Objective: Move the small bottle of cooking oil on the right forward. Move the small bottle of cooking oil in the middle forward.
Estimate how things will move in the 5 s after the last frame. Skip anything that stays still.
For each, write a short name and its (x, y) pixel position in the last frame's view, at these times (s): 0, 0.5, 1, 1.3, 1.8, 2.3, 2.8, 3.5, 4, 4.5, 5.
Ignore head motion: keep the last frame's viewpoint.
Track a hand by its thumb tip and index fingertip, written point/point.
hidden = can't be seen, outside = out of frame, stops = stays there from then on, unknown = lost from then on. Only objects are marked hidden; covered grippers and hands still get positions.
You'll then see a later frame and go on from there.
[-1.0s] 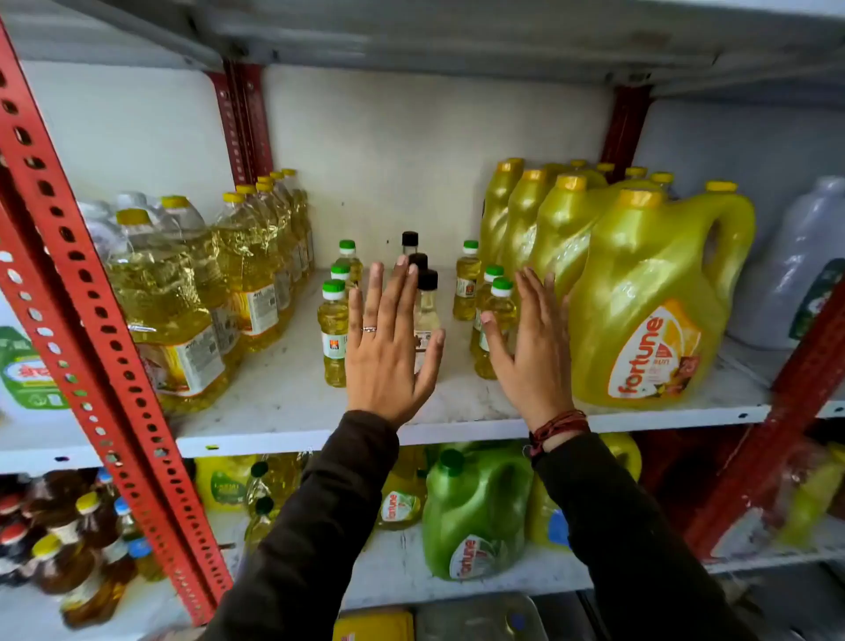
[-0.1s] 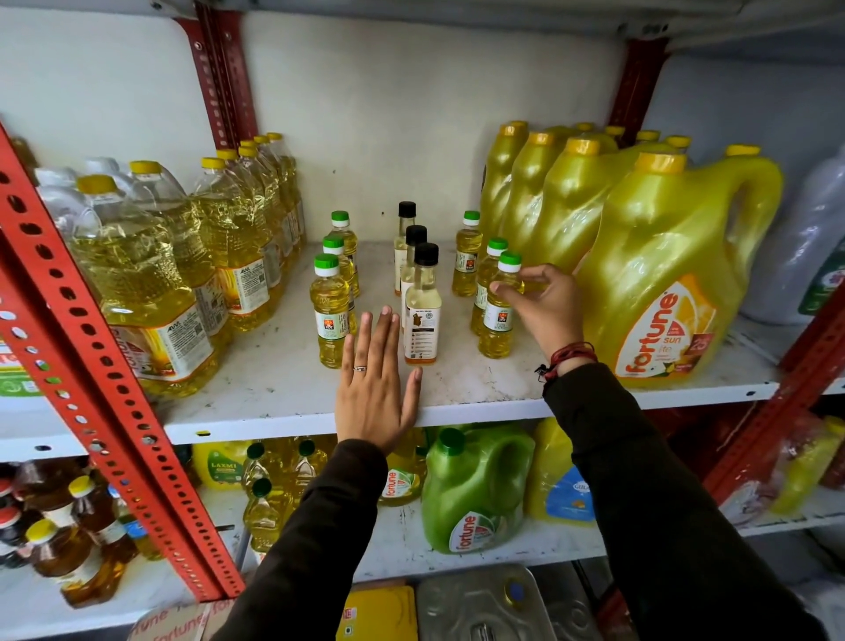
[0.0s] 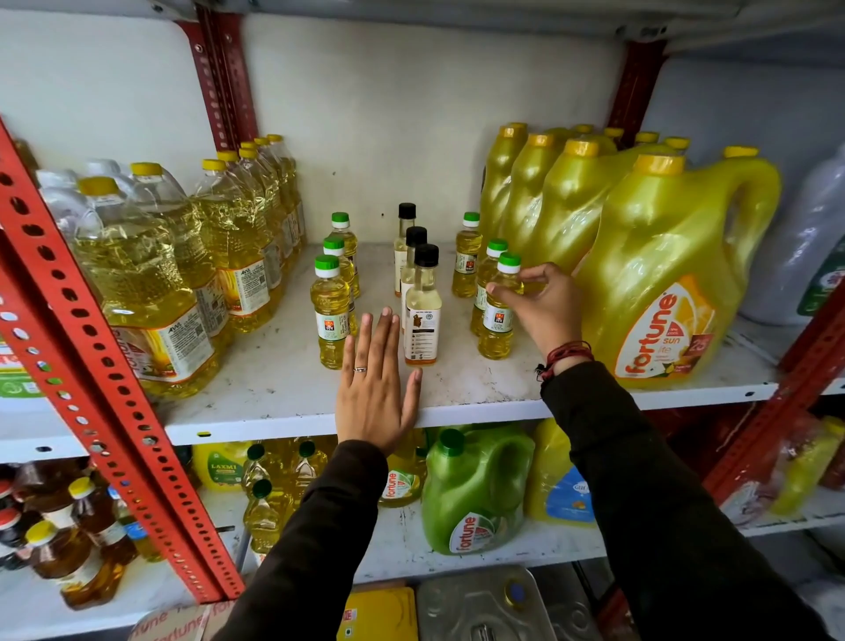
small green-capped oil bottle: (500, 309) (501, 311) (500, 310) (505, 316) (530, 341) (534, 343) (533, 342) (535, 333) stops
right hand: (488, 284)/(517, 277) (495, 286)/(514, 279) (494, 288)/(513, 275) (498, 294)/(517, 282) (523, 316)/(545, 300) (528, 320)/(548, 301) (526, 323)/(548, 300) (423, 290)/(449, 259) (414, 295)/(434, 282) (412, 293)/(419, 279) (414, 294)/(424, 291)

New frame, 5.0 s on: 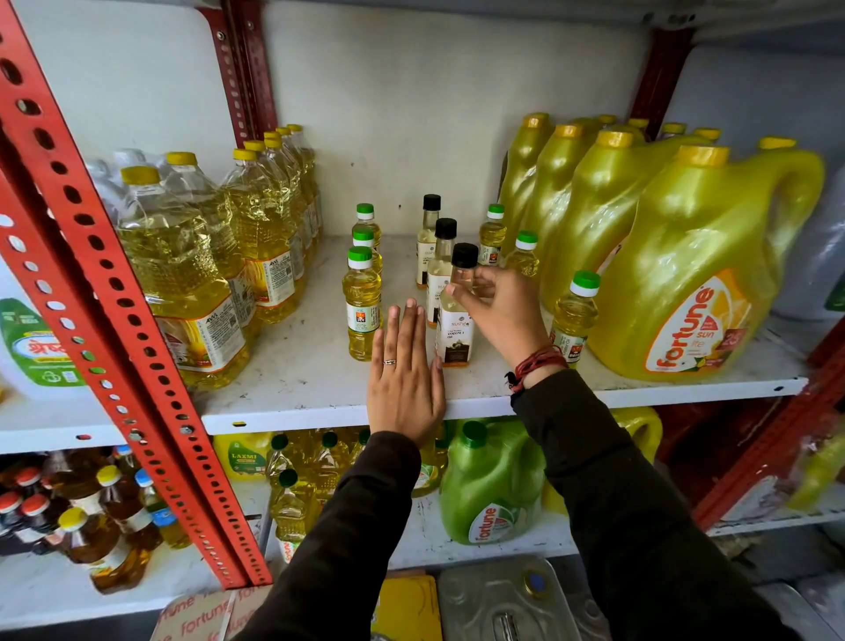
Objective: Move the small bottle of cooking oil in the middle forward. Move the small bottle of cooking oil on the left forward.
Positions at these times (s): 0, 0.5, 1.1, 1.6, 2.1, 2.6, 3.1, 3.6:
small black-capped oil bottle: (458, 311) (474, 337) (473, 337) (468, 328) stops
small green-capped oil bottle: (362, 305) (362, 305) (362, 305) (362, 305) (362, 307) (361, 307) (361, 308) (362, 333)
left hand: (433, 354)/(410, 306) (435, 356)/(410, 306) (436, 356)/(413, 307) (335, 352)/(313, 304) stops
right hand: (449, 286)/(457, 283) (468, 309)/(474, 301) (461, 313)/(483, 293) (378, 276)/(409, 232) (344, 289)/(365, 274) (344, 281)/(359, 271) (340, 285)/(358, 270) (339, 314)/(355, 295)

